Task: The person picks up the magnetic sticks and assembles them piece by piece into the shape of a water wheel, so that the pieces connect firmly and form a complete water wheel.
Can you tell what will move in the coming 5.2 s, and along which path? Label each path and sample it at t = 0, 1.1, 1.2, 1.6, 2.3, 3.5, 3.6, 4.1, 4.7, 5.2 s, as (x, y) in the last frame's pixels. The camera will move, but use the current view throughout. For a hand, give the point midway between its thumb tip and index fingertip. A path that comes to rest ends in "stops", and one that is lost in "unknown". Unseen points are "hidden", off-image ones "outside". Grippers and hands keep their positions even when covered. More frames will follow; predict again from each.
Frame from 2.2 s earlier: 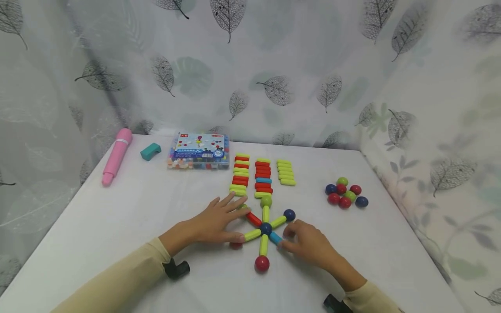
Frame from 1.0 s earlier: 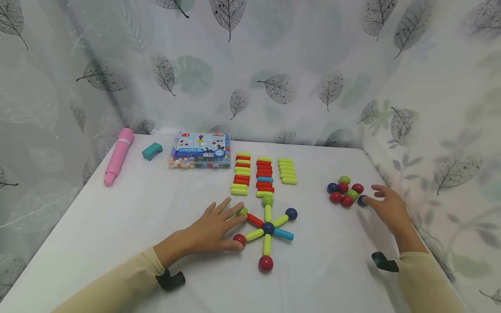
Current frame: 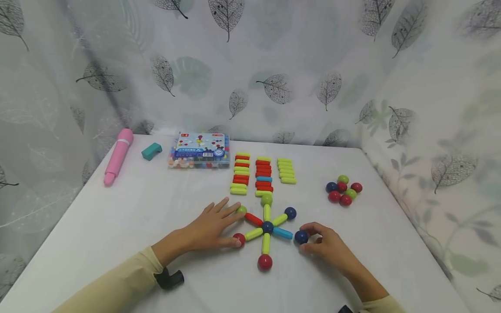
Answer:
light blue magnetic stick: (283, 233) (283, 233) (283, 233) (283, 233) (283, 233) (283, 233) (283, 233) (283, 233) (283, 229) (277, 223)
dark blue magnetic ball: (301, 237) (297, 240) (297, 240) (297, 240) (297, 240) (297, 240) (297, 240) (297, 240) (297, 228) (287, 215)
yellow-green magnetic stick: (263, 193) (263, 193) (263, 193) (263, 194) (270, 196) (278, 208) (278, 208) (278, 208) (272, 206) (255, 207)
right hand: (302, 239) (289, 200) (279, 196) (270, 197) (277, 200) (294, 192) (297, 186) (297, 219) (297, 230) (291, 208)

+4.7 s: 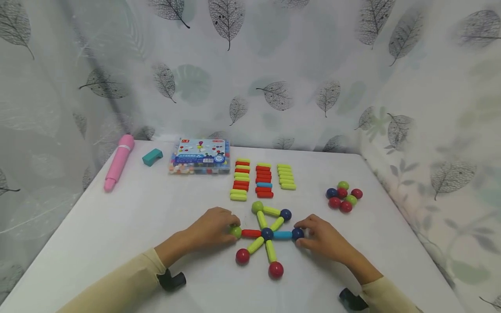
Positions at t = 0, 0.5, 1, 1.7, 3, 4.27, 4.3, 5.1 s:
light blue magnetic stick: (283, 235) (277, 228) (278, 229) (278, 229) (278, 229) (266, 220) stops
dark blue magnetic ball: (297, 234) (287, 220) (287, 220) (287, 220) (293, 227) (266, 206) stops
yellow-green magnetic stick: (272, 211) (255, 213) (255, 212) (255, 212) (255, 212) (237, 228) stops
yellow-green magnetic stick: (288, 186) (288, 186) (288, 186) (279, 205) (279, 217) (254, 211) stops
left hand: (240, 235) (243, 251) (248, 235) (247, 240) (247, 237) (238, 249) (238, 249) (242, 233)
right hand: (297, 236) (291, 213) (295, 188) (286, 207) (289, 216) (291, 224) (290, 223) (273, 196)

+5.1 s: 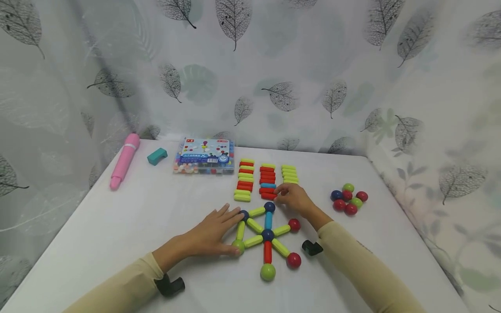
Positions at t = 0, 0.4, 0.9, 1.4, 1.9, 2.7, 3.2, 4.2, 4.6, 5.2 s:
light blue magnetic stick: (268, 221) (268, 221) (268, 221) (268, 221) (268, 221) (264, 220) (257, 224) stops
dark blue magnetic ball: (269, 207) (269, 207) (269, 207) (269, 207) (269, 207) (260, 206) (247, 213) stops
yellow-green magnetic stick: (241, 230) (241, 230) (241, 230) (241, 230) (241, 230) (241, 240) (249, 255) stops
yellow-green magnetic stick: (257, 211) (257, 211) (257, 211) (257, 211) (257, 211) (250, 215) (243, 226) stops
red magnetic stick: (268, 197) (279, 200) (281, 213) (280, 215) (282, 216) (274, 212) (260, 211) stops
yellow-green magnetic stick: (290, 182) (290, 182) (290, 182) (290, 182) (290, 182) (290, 182) (290, 182) (291, 185) (287, 194) (286, 215)
right hand: (277, 197) (285, 205) (287, 219) (287, 220) (295, 234) (297, 240) (294, 223) (297, 188) (294, 198) (293, 218)

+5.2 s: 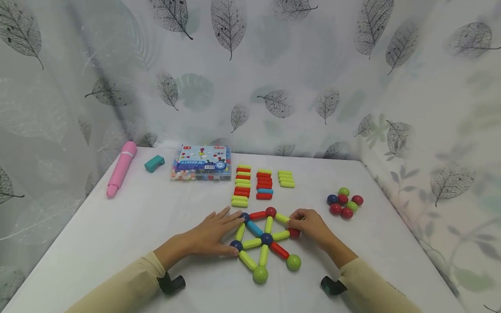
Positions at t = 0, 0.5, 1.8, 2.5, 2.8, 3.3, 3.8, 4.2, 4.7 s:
light blue magnetic stick: (254, 229) (254, 229) (254, 243) (259, 243) stops
dark blue magnetic ball: (245, 217) (245, 217) (239, 248) stops
yellow-green magnetic stick: (247, 260) (247, 260) (279, 270) stops
yellow-green magnetic stick: (240, 231) (240, 231) (249, 260) (253, 264) stops
red magnetic stick: (258, 215) (258, 215) (243, 231) (243, 236) stops
yellow-green magnetic stick: (283, 219) (281, 220) (262, 216) stops
yellow-green magnetic stick: (287, 184) (287, 184) (287, 184) (286, 185) (287, 184) (284, 196) (283, 219) (282, 220) (251, 221)
right hand: (290, 222) (287, 225) (294, 231) (294, 183) (293, 186) (290, 201) (290, 223) (291, 220) (297, 253)

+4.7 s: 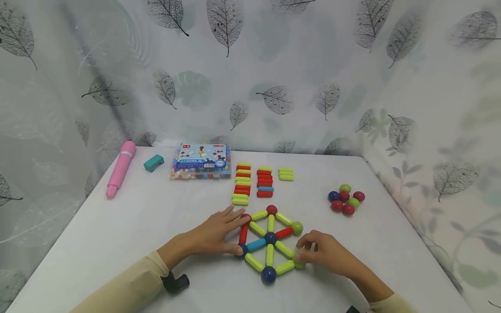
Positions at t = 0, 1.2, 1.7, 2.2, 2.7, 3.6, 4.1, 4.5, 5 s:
light blue magnetic stick: (256, 244) (256, 244) (256, 244) (256, 244) (256, 244) (256, 244) (256, 244) (256, 244) (266, 259)
dark blue magnetic ball: (241, 250) (273, 279) (273, 279) (273, 279) (273, 279) (273, 279) (273, 279) (273, 279) (261, 278)
yellow-green magnetic stick: (285, 267) (285, 267) (285, 267) (285, 267) (285, 267) (285, 267) (285, 267) (285, 267) (294, 249)
yellow-green magnetic stick: (254, 262) (254, 262) (254, 262) (254, 262) (254, 262) (254, 262) (254, 262) (254, 262) (278, 273)
red magnetic stick: (243, 234) (243, 234) (243, 234) (243, 234) (243, 234) (243, 234) (243, 234) (243, 234) (247, 264)
yellow-green magnetic stick: (259, 215) (259, 215) (259, 215) (259, 215) (259, 215) (259, 215) (259, 215) (259, 215) (239, 235)
yellow-green magnetic stick: (284, 219) (284, 219) (284, 219) (284, 219) (284, 219) (284, 219) (284, 219) (284, 219) (257, 217)
red magnetic stick: (265, 194) (265, 194) (264, 195) (274, 212) (275, 216) (274, 216) (274, 216) (276, 218) (282, 223)
right hand: (297, 252) (278, 195) (271, 197) (280, 216) (282, 223) (279, 222) (281, 219) (294, 221) (301, 232)

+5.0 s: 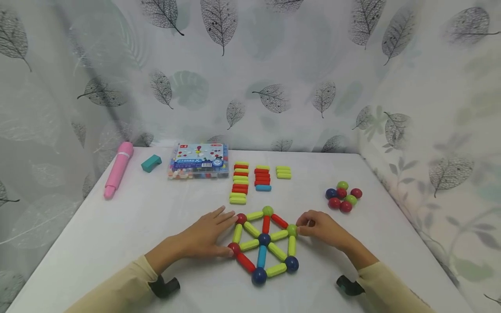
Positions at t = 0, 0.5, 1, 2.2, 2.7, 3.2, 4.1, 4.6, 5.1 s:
yellow-green magnetic stick: (237, 201) (237, 201) (235, 201) (263, 229) stops
red magnetic ball: (345, 207) (345, 207) (345, 207) (345, 207) (345, 207) (344, 205) (264, 221) stops
left hand: (238, 237) (233, 202) (234, 203) (265, 233) (239, 229) (240, 234) unknown
right hand: (298, 229) (297, 232) (298, 231) (296, 229) (349, 205) (340, 204) (272, 209) (268, 188) (270, 191)

